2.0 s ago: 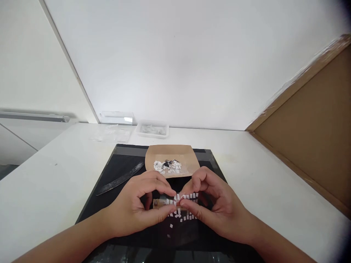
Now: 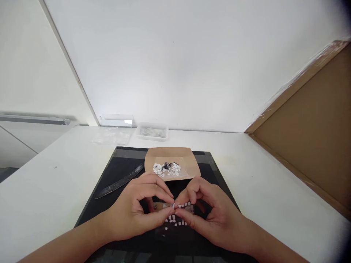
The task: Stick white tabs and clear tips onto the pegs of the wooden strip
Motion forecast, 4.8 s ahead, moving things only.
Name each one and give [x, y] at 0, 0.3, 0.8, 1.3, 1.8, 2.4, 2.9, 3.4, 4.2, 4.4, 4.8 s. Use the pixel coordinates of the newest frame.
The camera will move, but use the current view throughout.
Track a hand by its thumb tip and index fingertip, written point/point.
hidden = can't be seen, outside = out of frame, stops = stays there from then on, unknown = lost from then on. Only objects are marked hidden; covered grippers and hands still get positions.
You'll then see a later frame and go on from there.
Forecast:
clear plastic sheet with white tabs: [179, 218] [178, 219] [179, 218] [178, 218] [180, 221] [179, 220] [180, 215] [181, 211] stops
left hand: [172, 213]/[177, 206] [171, 209]/[177, 207] [169, 202]/[172, 203] [167, 201]/[172, 202] [151, 172]/[153, 172] [150, 167]/[154, 167] [155, 176]/[162, 174] [166, 198]/[172, 193] [166, 199]/[173, 193] [167, 199]/[174, 195] [169, 203]/[174, 197]
right hand: [179, 210]/[195, 204] [179, 211]/[194, 204] [179, 209]/[195, 199] [178, 212]/[194, 199] [177, 208]/[190, 199] [178, 206]/[189, 198] [181, 196]/[190, 189] [181, 192]/[191, 185] [182, 196]/[194, 190] [181, 200]/[195, 195] [179, 201]/[193, 196]

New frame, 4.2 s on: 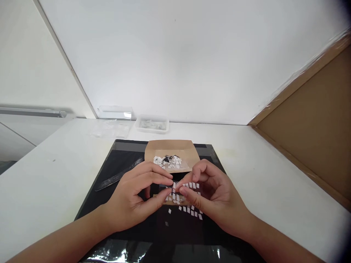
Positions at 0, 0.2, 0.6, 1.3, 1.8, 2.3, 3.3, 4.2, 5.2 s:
clear plastic sheet with white tabs: [183, 204] [184, 204] [184, 202] [184, 204] [229, 191] stops
small white tab: [174, 185] [174, 188] [173, 191] [168, 183] [166, 177] [171, 187] [176, 194] [176, 199] [175, 200]
left hand: [166, 192]/[174, 186] [167, 193]/[175, 188] [169, 196]/[175, 191] [164, 185]/[169, 186] [164, 178]/[167, 181] [170, 185]/[169, 189] [176, 199]/[175, 196] [174, 207]/[176, 198] [174, 202]/[175, 196]
right hand: [183, 190]/[195, 184] [182, 193]/[196, 188] [180, 194]/[195, 190] [181, 192]/[192, 183] [216, 166]/[220, 167] [175, 196]/[174, 186] [179, 194]/[182, 199] [183, 199]/[188, 205] [185, 196]/[188, 201]

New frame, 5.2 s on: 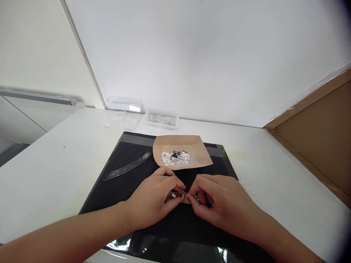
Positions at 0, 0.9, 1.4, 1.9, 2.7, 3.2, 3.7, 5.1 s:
clear plastic sheet with white tabs: [245, 188] [245, 188] [245, 188] [245, 188] [245, 188] [245, 188] [245, 197] [227, 185]
left hand: [182, 199]/[184, 193] [180, 197]/[182, 193] [179, 198]/[181, 196] [182, 197]/[182, 203] [182, 198]/[186, 199] [182, 198]/[185, 202] [185, 209]/[185, 196] [183, 204]/[183, 192]
right hand: [194, 194]/[197, 199] [191, 194]/[192, 199] [190, 196]/[193, 202] [188, 195]/[188, 200] [219, 158]/[214, 165] [256, 140]/[238, 140] [237, 194]/[239, 176] [214, 181]/[213, 168]

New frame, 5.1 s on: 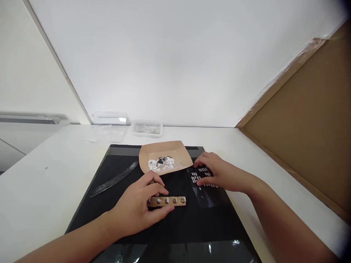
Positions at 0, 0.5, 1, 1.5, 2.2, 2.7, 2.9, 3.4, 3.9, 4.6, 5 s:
clear plastic sheet with white tabs: [205, 183] [205, 176] [210, 180] [198, 207] [187, 211] [182, 207] [184, 207] [184, 208] stops
left hand: [169, 208]/[168, 196] [166, 201]/[166, 198] [168, 204]/[165, 198] [170, 220]/[173, 199] [170, 213]/[174, 210] [168, 208]/[171, 198] [168, 208]/[171, 199] [169, 204]/[173, 199] [169, 207]/[173, 201] stops
right hand: [197, 182]/[195, 170] [198, 173]/[199, 166] [206, 168]/[204, 163] [193, 198]/[187, 171] [180, 207]/[176, 178] [178, 199]/[177, 177] [178, 199]/[176, 178] [177, 202]/[176, 179] [177, 201]/[176, 179] [177, 203]/[175, 180] [177, 203]/[175, 181]

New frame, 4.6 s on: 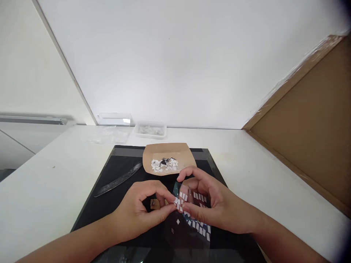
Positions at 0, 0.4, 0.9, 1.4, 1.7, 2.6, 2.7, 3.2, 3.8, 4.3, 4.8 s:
clear plastic sheet with white tabs: [190, 215] [190, 215] [189, 215] [187, 208] [187, 203] [171, 190] [171, 190] [171, 187] [169, 187] [168, 184] [165, 186]
left hand: [173, 207]/[175, 205] [174, 208]/[176, 205] [173, 208]/[175, 202] [171, 203]/[172, 198] [169, 199]/[169, 194] [167, 188]/[163, 187] [171, 193]/[168, 194] [168, 189]/[168, 195] [171, 193]/[169, 196] [170, 196]/[171, 197] [168, 199]/[175, 196]
right hand: [183, 207]/[180, 183] [182, 207]/[180, 183] [182, 206]/[180, 184] [181, 203]/[179, 185] [182, 197]/[181, 180] [184, 187]/[185, 170] [184, 186]/[186, 170] [184, 182]/[187, 179] [185, 184]/[184, 183] [179, 196]/[176, 192] [178, 193]/[175, 191]

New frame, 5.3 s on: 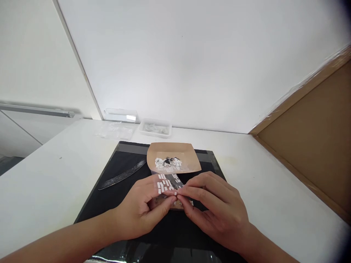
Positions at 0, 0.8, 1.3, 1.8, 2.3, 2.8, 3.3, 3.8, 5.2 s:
clear plastic sheet with white tabs: [171, 186] [171, 186] [168, 176] [160, 166] stops
small white tab: [176, 194] [178, 196] [184, 186] [193, 202] stops
left hand: [173, 199]/[178, 200] [174, 201]/[177, 205] [163, 178]/[166, 177] [156, 171]/[156, 172] stops
right hand: [184, 195]/[181, 193] [185, 193]/[185, 197] [191, 185]/[191, 189] [202, 197]/[204, 203] [202, 198]/[206, 205] [201, 198]/[206, 206] [201, 200]/[205, 208] [201, 200]/[204, 208] [196, 204]/[203, 211]

